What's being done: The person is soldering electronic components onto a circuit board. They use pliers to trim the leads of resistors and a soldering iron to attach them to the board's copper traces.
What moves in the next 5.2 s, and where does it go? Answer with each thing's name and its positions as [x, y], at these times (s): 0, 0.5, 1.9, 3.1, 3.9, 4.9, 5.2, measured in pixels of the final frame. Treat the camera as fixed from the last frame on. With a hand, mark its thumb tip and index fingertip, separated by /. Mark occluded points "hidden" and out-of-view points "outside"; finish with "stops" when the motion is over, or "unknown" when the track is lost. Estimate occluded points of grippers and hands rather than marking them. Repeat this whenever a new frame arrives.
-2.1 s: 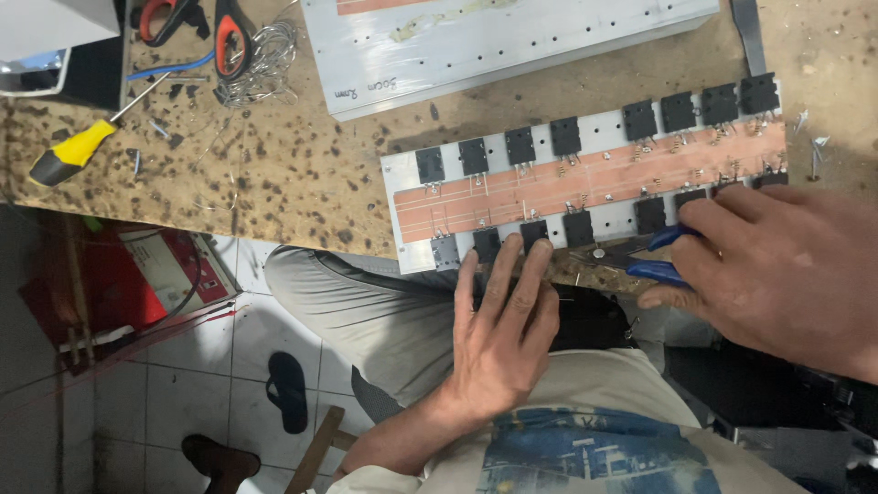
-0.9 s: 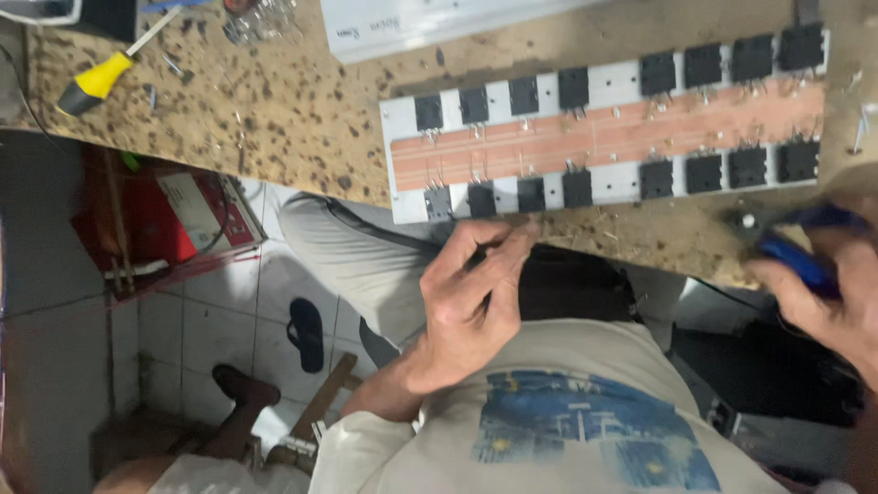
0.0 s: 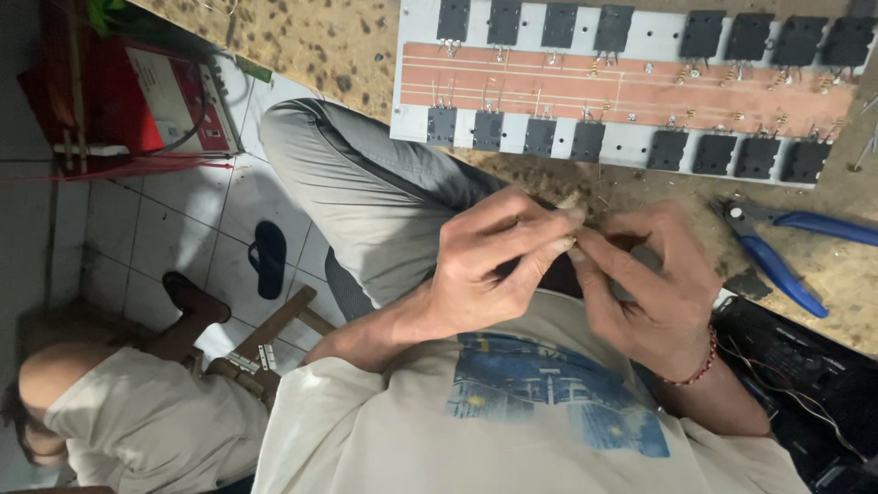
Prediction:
blue-handled cutting pliers: [782, 239] [782, 239] [805, 248] [614, 276] [613, 276] [596, 283] [589, 294]
small resistor: [575, 231] [580, 222] [603, 224] [578, 231] [579, 234] [579, 245] [578, 253]
left hand: [562, 234]/[574, 216] [573, 220]/[567, 164] [588, 226]/[590, 209] [570, 234]/[573, 211] [572, 237]/[577, 213] [569, 243]/[579, 226] [565, 254]/[577, 245]
right hand: [581, 240]/[578, 233] [569, 234]/[576, 229] [796, 264]/[830, 218] [591, 292]/[603, 260] [592, 291]/[602, 264] [577, 279]/[596, 276] [577, 287]/[588, 285]

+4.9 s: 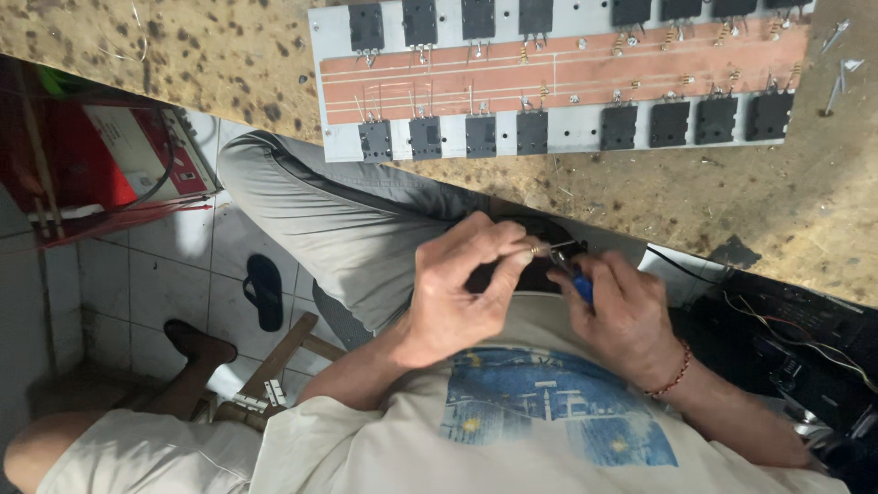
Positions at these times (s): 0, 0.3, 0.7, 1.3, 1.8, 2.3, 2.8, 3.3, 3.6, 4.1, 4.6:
blue-handled cutting pliers: [575, 279] [569, 290] [566, 290] [557, 272] [559, 267] [562, 259] [561, 277] [562, 288] [574, 286] [599, 287] [594, 302]
small resistor: [536, 250] [535, 260] [530, 264] [517, 247] [516, 246] [500, 241] [494, 255] [509, 265] [521, 276] stops
left hand: [527, 248]/[532, 231] [523, 262]/[533, 251] [514, 272]/[529, 271] [508, 245]/[528, 240] [507, 245]/[530, 237] [492, 240]/[510, 239] [495, 261]/[506, 256] [505, 277]/[504, 244] [512, 279]/[515, 262] [517, 271]/[527, 266] [514, 274]/[523, 264]
right hand: [555, 276]/[574, 271] [556, 285]/[567, 281] [544, 287]/[552, 271] [536, 277]/[550, 300] [535, 272]/[552, 292] [539, 263]/[568, 274] [521, 287]/[525, 253] [529, 277]/[529, 273] [540, 277]/[546, 285] [555, 272]/[558, 284] [544, 281]/[546, 280]

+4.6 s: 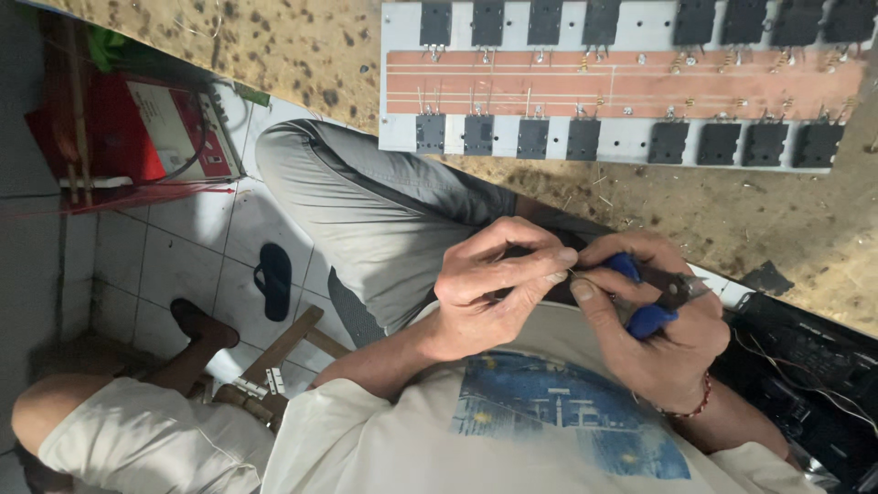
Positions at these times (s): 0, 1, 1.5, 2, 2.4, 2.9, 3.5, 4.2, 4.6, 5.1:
blue-handled cutting pliers: [650, 292] [583, 277] [581, 272] [579, 268] [695, 258] [763, 209] [781, 214] stops
small resistor: [568, 270] [550, 224] [552, 226] [553, 225] [542, 223] [543, 229] [561, 241] [535, 212] [535, 216] [557, 229]
left hand: [558, 268]/[570, 257] [538, 230]/[543, 228] [541, 231]/[541, 224] [547, 233]/[544, 221] [535, 224]/[536, 220] [529, 230]/[540, 220] [528, 243]/[550, 238] [511, 208]/[515, 190] [520, 204]/[524, 169] [548, 218]/[553, 177]
right hand: [585, 279]/[585, 280] [565, 304]/[559, 294] [564, 294]/[555, 285] [559, 271]/[569, 293] [645, 262]/[729, 287] [749, 234]/[763, 226] [562, 248]/[559, 246] [548, 226]/[546, 228] [541, 231]/[541, 230] [559, 245]/[557, 244]

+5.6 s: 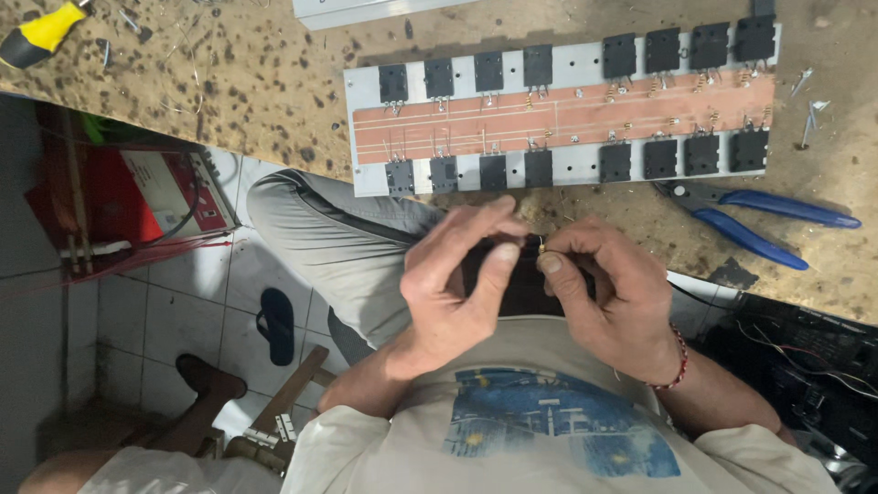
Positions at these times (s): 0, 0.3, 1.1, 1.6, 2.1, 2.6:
small resistor: [542, 247] [538, 254] [529, 244] [532, 225] [547, 214] [544, 240]
left hand: [511, 240]/[515, 197] [524, 253]/[522, 223] [523, 234]/[519, 195] [519, 214]/[516, 174] [538, 210]/[532, 171] [544, 241]/[523, 201]
right hand: [555, 252]/[545, 254] [549, 260]/[540, 264] [531, 249]/[530, 243] [537, 236]/[539, 221] [553, 237]/[550, 225] [541, 250]/[549, 240]

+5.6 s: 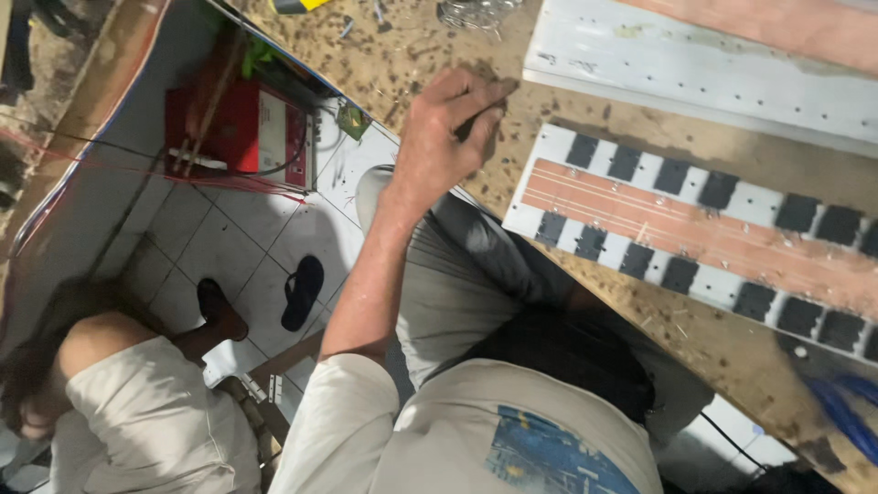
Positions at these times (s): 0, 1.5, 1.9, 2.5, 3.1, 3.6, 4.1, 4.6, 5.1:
orange-handled soldering iron: hidden [829, 382] [836, 369] [819, 359] [802, 348] stops
thin piece of solder wire: hidden [607, 200] [624, 205] [627, 204] [626, 204] [629, 205] [630, 205] stops
left hand: [494, 103]/[510, 93] [567, 195]/[574, 192] [589, 211]/[600, 204] [587, 199]/[599, 203] [589, 197]/[606, 203] [595, 198]/[608, 204] [590, 195]/[611, 202] stops

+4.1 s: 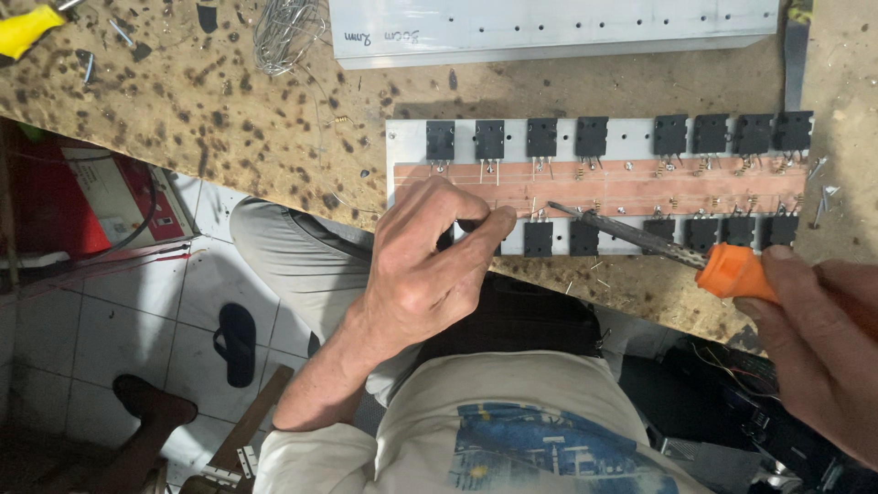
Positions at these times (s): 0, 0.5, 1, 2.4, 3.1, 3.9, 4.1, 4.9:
orange-handled soldering iron: [723, 269] [725, 270] [725, 270] [719, 270] [679, 264] [677, 262] [677, 263] [689, 265]
thin piece of solder wire: [530, 213] [533, 213] [536, 211] [493, 216] [477, 214] stops
left hand: [482, 214]/[508, 215] [490, 217]/[509, 216] [488, 218]/[515, 218] [455, 224]/[458, 233] [440, 222]/[449, 225] stops
right hand: [755, 318]/[771, 253] [754, 312]/[765, 264] [756, 321]/[775, 257] [750, 334]/[765, 256] [706, 304]/[725, 248] [709, 316]/[722, 243] [706, 309]/[723, 247] [718, 311]/[739, 255]

